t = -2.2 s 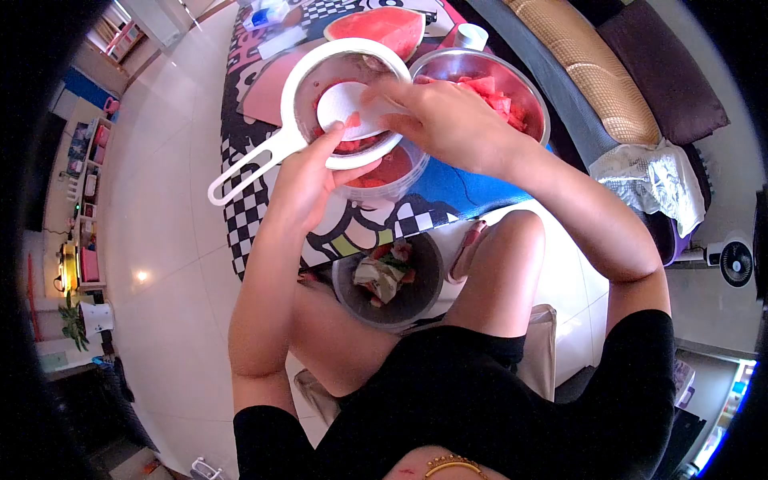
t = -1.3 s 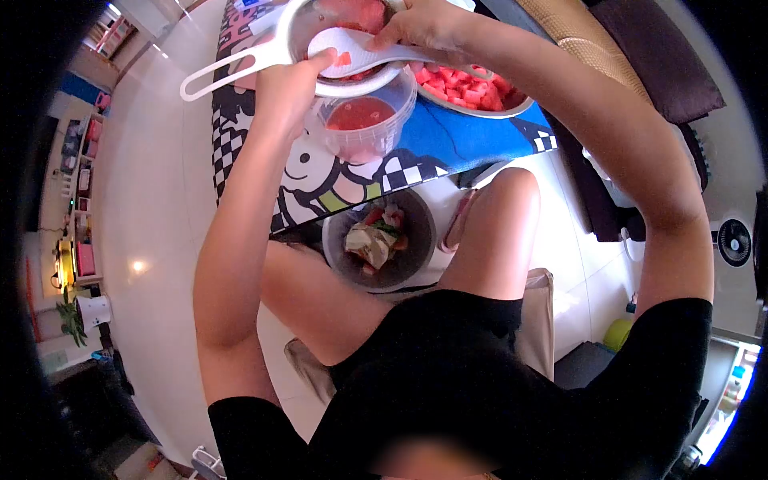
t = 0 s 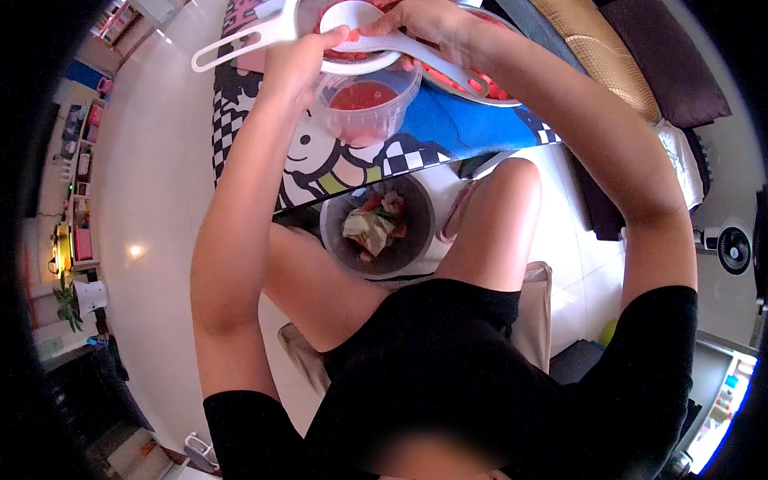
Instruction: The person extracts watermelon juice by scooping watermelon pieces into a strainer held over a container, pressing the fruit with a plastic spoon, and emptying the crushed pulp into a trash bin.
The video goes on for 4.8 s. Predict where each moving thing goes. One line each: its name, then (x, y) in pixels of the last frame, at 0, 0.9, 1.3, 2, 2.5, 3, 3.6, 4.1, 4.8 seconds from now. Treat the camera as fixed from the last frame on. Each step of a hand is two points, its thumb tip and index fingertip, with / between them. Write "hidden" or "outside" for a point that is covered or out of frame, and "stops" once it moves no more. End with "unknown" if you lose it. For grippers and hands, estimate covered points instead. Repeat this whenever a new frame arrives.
white plastic rice spoon: (386, 38) (390, 45) (389, 44) (388, 46) (389, 48) (389, 42) (376, 34) (371, 33) (372, 43)
left hand: (347, 28)/(334, 26) (352, 34)/(332, 25) (352, 33)/(338, 30) (344, 29)/(324, 14) (339, 33)/(319, 18) (351, 35)/(332, 34) (339, 29)/(337, 39) (347, 31)/(331, 28) (339, 37)/(317, 27)
right hand: (368, 33)/(361, 30) (369, 36)/(364, 32) (353, 34)/(352, 33) (361, 26)/(362, 22) (363, 28)/(363, 25) (364, 21)/(368, 20) (361, 27)/(361, 46) (364, 36)/(369, 59) (366, 41)/(372, 59)

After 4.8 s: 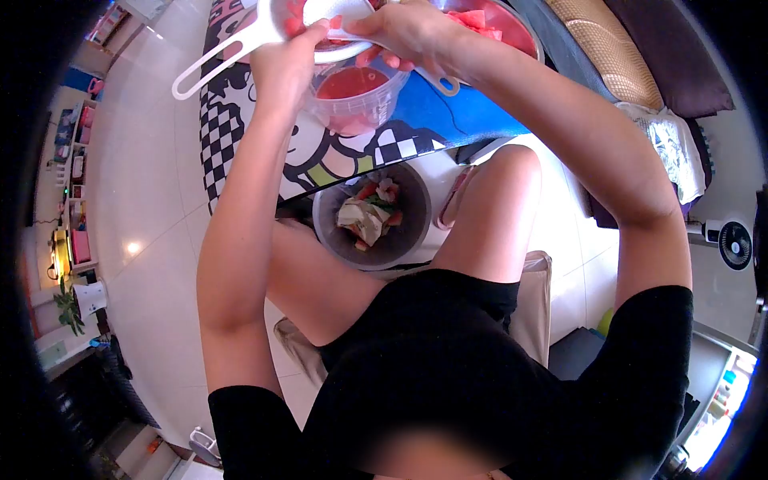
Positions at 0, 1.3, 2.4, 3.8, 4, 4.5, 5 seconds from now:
white mesh strainer: (322, 17) (310, 14) (312, 1) (362, 206) (361, 204) (364, 205) (355, 203)
white plastic rice spoon: (358, 26) outside outside (373, 194) (374, 192) (370, 205) (376, 216)
crushed watermelon pulp: (322, 36) (314, 15) outside (364, 213) (362, 210) (364, 217) (387, 235)
left hand: (322, 22)/(300, 13) (314, 49)/(337, 42) (311, 25)/(327, 24) (364, 229)/(347, 209) (362, 225)/(344, 204) (361, 229)/(349, 196) (344, 223)/(329, 197)
right hand: (351, 24)/(358, 44) outside outside (396, 212)/(389, 194) (395, 212)/(390, 202) (396, 216)/(383, 204) (406, 219)/(392, 203)

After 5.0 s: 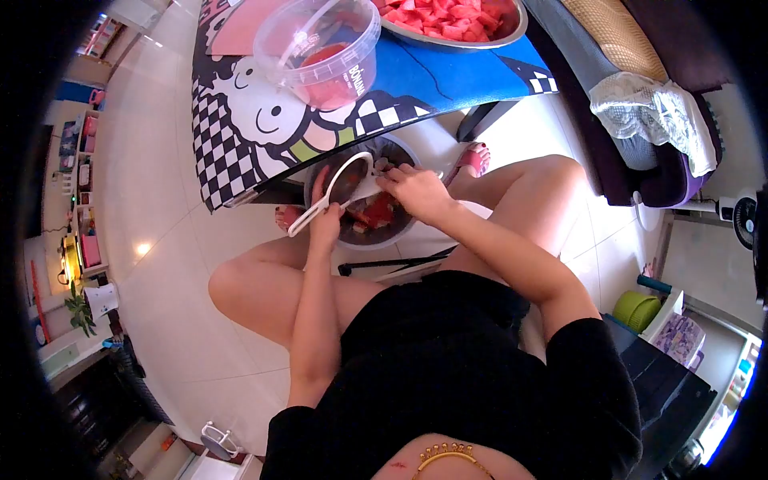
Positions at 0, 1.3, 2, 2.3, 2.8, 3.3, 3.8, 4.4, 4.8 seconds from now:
white mesh strainer: (347, 182) (318, 188) (265, 97) (296, 26) (322, 28) (329, 47) (323, 38) stops
white plastic rice spoon: (366, 192) (386, 194) (391, 74) outside outside outside outside (355, 121) (351, 127)
left hand: (336, 203)/(321, 178) (316, 216)/(310, 198) (243, 135)/(259, 125) (257, 37)/(265, 38) (287, 28)/(283, 35) (285, 40)/(262, 51) (272, 24)/outside (302, 161)/(341, 135) (311, 190)/(348, 166)
right hand: (397, 194)/(383, 179) (417, 214)/(399, 187) (425, 111)/(414, 101) outside outside outside outside/(380, 6) (394, 119)/(395, 122) (390, 124)/(386, 133)

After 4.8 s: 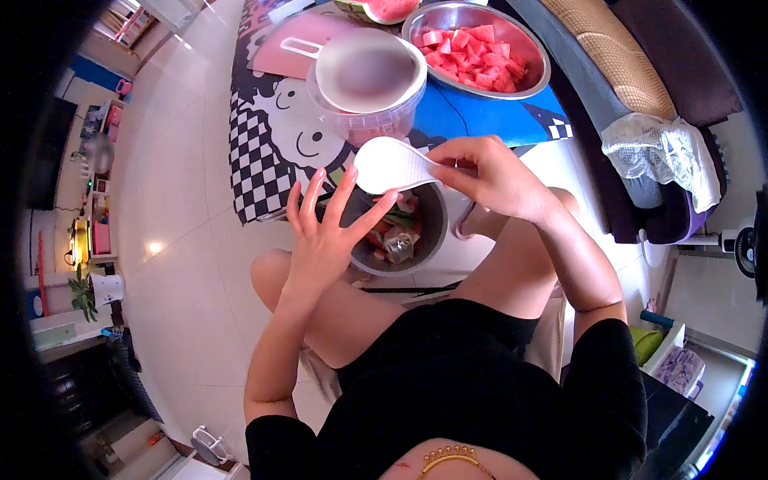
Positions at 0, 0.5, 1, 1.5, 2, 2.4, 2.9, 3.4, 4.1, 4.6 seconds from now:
white plastic rice spoon: (403, 167) (410, 165) (504, 45) (526, 26) (520, 33) (527, 38) (509, 52) (508, 54) (478, 22) (413, 61)
scoop of watermelon cubes: hidden hidden hidden (474, 48) (474, 48) (478, 53) (478, 53) (481, 49) (447, 14) (374, 60)
left hand: (354, 216)/(392, 199) (371, 225)/(373, 223) (394, 142)/(407, 131) (457, 42)/(464, 18) (480, 49)/(476, 21) (472, 69)/(471, 22) (482, 73)/(479, 31) (486, 61)/(480, 27) (457, 25)/outside (381, 81)/(363, 33)
right hand: (438, 169)/(431, 176) (441, 168)/(439, 176) (533, 61)/(525, 59) (552, 44)/(548, 42) (543, 49)/(539, 49) (536, 35)/(540, 40) (522, 48)/(512, 49) (526, 51)/(520, 52) (506, 16)/(501, 19) (426, 48)/(434, 48)

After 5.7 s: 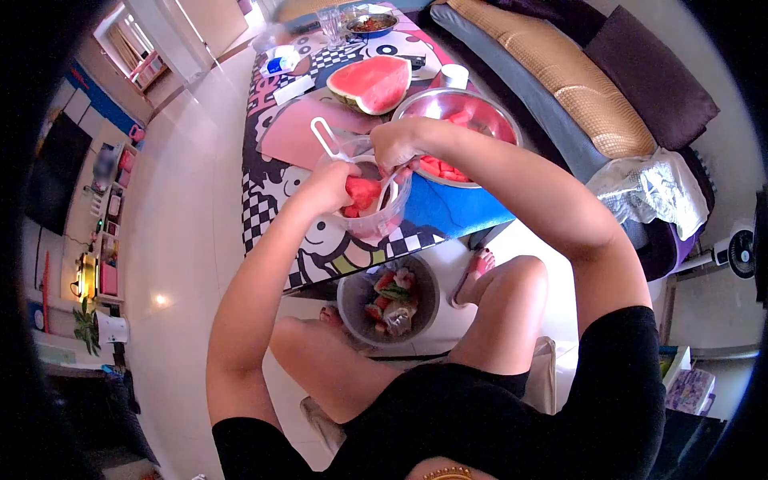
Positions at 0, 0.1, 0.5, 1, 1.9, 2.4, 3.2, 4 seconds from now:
white plastic rice spoon: (386, 188) (384, 189) (378, 179) (461, 135) (475, 125) (396, 137) (367, 159) (367, 180)
scoop of watermelon cubes: (362, 194) (360, 197) (360, 194) (365, 201) (365, 201) (365, 201) (366, 206) (366, 213)
left hand: (347, 202)/(356, 176) (343, 199)/(356, 176) (350, 180)/(358, 158) (435, 125)/(443, 111) (400, 138)/(415, 125) (331, 139)/(318, 132) (340, 145)/(335, 145) (342, 152)/(333, 148)
right hand: (384, 173)/(391, 175) (379, 174)/(388, 176) (398, 165)/(399, 169) (486, 131)/(484, 137) (498, 142)/(501, 131) (436, 143)/(433, 128) (416, 172)/(398, 158) (389, 170)/(381, 164)

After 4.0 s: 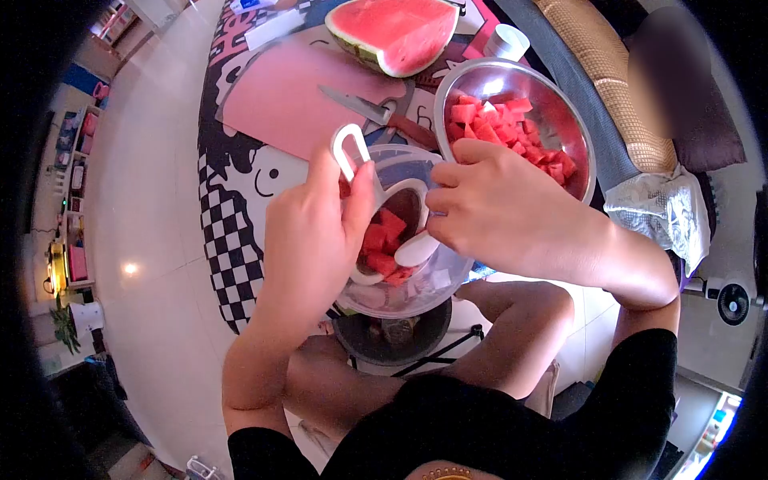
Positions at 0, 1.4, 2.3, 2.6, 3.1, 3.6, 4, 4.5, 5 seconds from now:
white mesh strainer: (386, 228) (381, 243) (366, 215) (359, 210) (336, 193) (327, 189) (339, 189) (328, 177) (323, 163)
white plastic rice spoon: (420, 246) (434, 254) (420, 245) (464, 173) (474, 151) (459, 168) (431, 207) (403, 246) (397, 242)
scoop of watermelon cubes: (383, 240) (395, 246) (392, 221) (384, 208) (365, 183) (357, 181) (368, 180) (358, 170) (350, 154)
left hand: (366, 173)/(346, 158) (348, 215)/(331, 222) (232, 209)/(253, 215) (225, 209)/(246, 215) (183, 208)/(205, 209) (165, 209)/(187, 205) (182, 209)/(204, 207) (174, 208)/(194, 203) (167, 204)/(192, 199)
right hand: (464, 237)/(444, 214) (424, 220)/(425, 208) (511, 212)/(497, 183) (576, 175)/(545, 133) (584, 175)/(548, 123) (539, 182)/(518, 157) (452, 201)/(430, 175) (446, 217)/(425, 199) (413, 190)/(365, 180)

